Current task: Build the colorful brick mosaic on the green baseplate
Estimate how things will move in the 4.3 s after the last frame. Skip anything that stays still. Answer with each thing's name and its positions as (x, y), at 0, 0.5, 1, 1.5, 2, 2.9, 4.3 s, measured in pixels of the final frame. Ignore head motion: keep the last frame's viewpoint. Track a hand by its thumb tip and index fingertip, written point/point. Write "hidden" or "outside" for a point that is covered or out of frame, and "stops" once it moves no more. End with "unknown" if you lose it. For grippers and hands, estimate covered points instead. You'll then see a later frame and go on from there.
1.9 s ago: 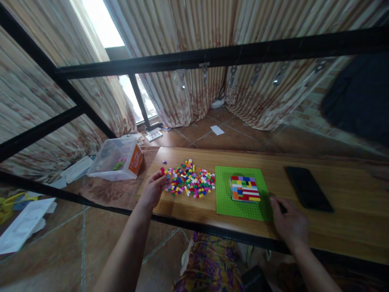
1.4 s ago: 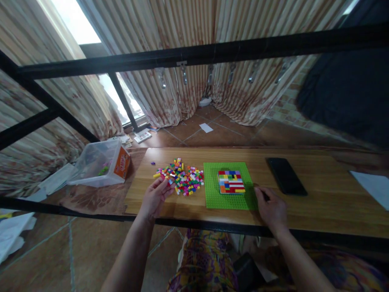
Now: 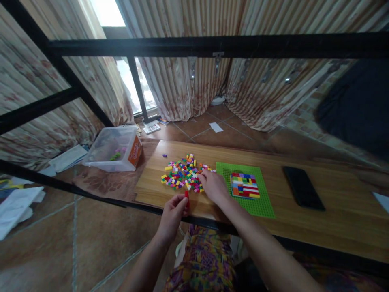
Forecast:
long red brick: (187, 196) (194, 195) (224, 206) (239, 190) (235, 185) (235, 188) (209, 191)
left hand: (191, 198)/(189, 201) (195, 196)/(195, 204) (224, 201)/(223, 206) (233, 197)/(231, 187) (231, 196)/(237, 184) (230, 198)/(237, 188) (202, 197)/(204, 193)
right hand: (199, 175)/(200, 181) (205, 187)/(198, 184) (232, 208)/(227, 208) (247, 196)/(243, 196) (238, 193)/(237, 197) (245, 194)/(239, 194) (217, 197)/(212, 194)

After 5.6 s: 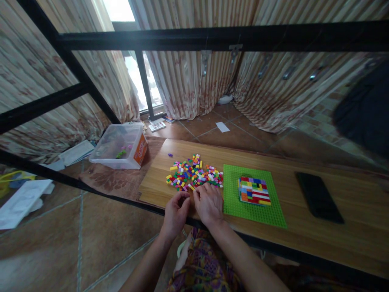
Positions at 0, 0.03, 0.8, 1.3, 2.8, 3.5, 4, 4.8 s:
small yellow brick: (193, 188) (193, 188) (214, 203) (234, 223) (265, 207) (258, 198) (258, 199) (238, 216)
small yellow brick: (190, 187) (190, 187) (210, 202) (230, 223) (263, 205) hidden hidden (235, 217)
small white brick: hidden hidden (206, 201) hidden (194, 191) (195, 192) (195, 191) hidden
left hand: (191, 199)/(191, 198) (191, 198)/(190, 196) (216, 206)/(212, 204) (237, 227)/(232, 228) (199, 194)/(198, 191) (199, 194)/(198, 192) (200, 194)/(199, 191) (238, 221)/(234, 218)
right hand: (196, 191)/(196, 195) (197, 191)/(196, 195) (218, 205)/(216, 205) (236, 224)/(233, 227) (268, 208)/(262, 206) (260, 199)/(256, 200) (259, 198)/(261, 201) (241, 218)/(237, 216)

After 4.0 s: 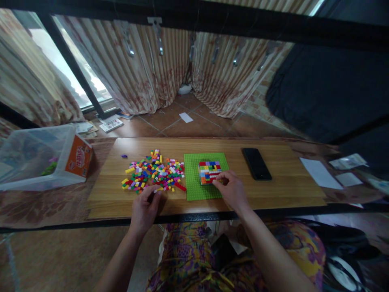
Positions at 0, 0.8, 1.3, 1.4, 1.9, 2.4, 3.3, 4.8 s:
small yellow brick: (214, 181) (196, 203) (198, 206) (200, 204) (213, 181) (212, 180) hidden hidden
small yellow brick: hidden (193, 205) (195, 208) (194, 207) (175, 196) (176, 197) (178, 197) hidden
left hand: (160, 192)/(161, 189) (195, 208)/(193, 205) (196, 210)/(195, 212) (194, 209)/(194, 211) (176, 199)/(175, 199) (177, 200)/(176, 200) (181, 199)/(179, 198) (159, 191)/(162, 190)
right hand: (214, 180)/(216, 182) (198, 204)/(195, 203) (200, 207)/(198, 209) (201, 205)/(199, 206) (215, 183)/(212, 183) (214, 181)/(210, 182) (215, 187)/(210, 181) (213, 178)/(210, 177)

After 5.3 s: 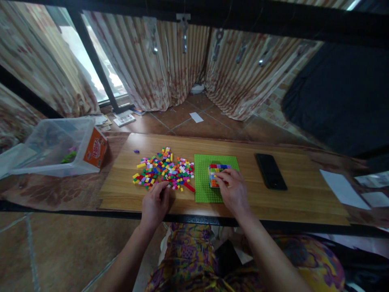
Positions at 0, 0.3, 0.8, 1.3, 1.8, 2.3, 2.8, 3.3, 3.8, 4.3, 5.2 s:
small yellow brick: (182, 189) (182, 189) (182, 189) (182, 189) (182, 189) (189, 188) (197, 187) (206, 186) (214, 175) (213, 175) hidden
right hand: (218, 177)/(214, 176) (215, 176)/(212, 176) (214, 176)/(213, 178) (216, 180)/(212, 177) (216, 181)/(210, 178) (182, 193)/(180, 194) (183, 190)/(180, 193) (209, 189)/(203, 187) (217, 176)/(214, 177) (216, 174)/(215, 176) (216, 177)/(212, 178)

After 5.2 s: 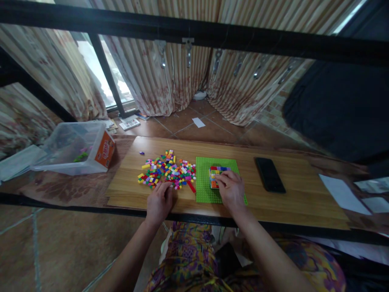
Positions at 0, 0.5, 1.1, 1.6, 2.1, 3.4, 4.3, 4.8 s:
small yellow brick: hidden hidden hidden (208, 179) (218, 177) hidden hidden hidden
right hand: (216, 178)/(213, 179) (215, 181)/(210, 179) (193, 181)/(190, 185) (211, 181)/(207, 181) (220, 178)/(216, 181) (221, 179)/(218, 176) (181, 189)/(179, 192) (221, 179)/(217, 180)

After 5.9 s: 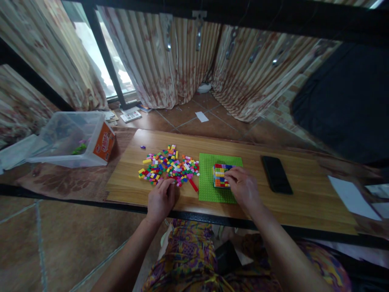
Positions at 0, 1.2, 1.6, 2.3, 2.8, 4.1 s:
left hand: (174, 186)/(176, 183) (174, 186)/(176, 183) (172, 187)/(176, 184) (161, 183)/(164, 180) (145, 163)/(147, 162) (218, 177)/(221, 178)
right hand: (226, 175)/(222, 178) (227, 173)/(224, 175) (198, 190)/(195, 190) (192, 192)/(188, 188) (207, 208)/(200, 205) (237, 207)/(230, 203)

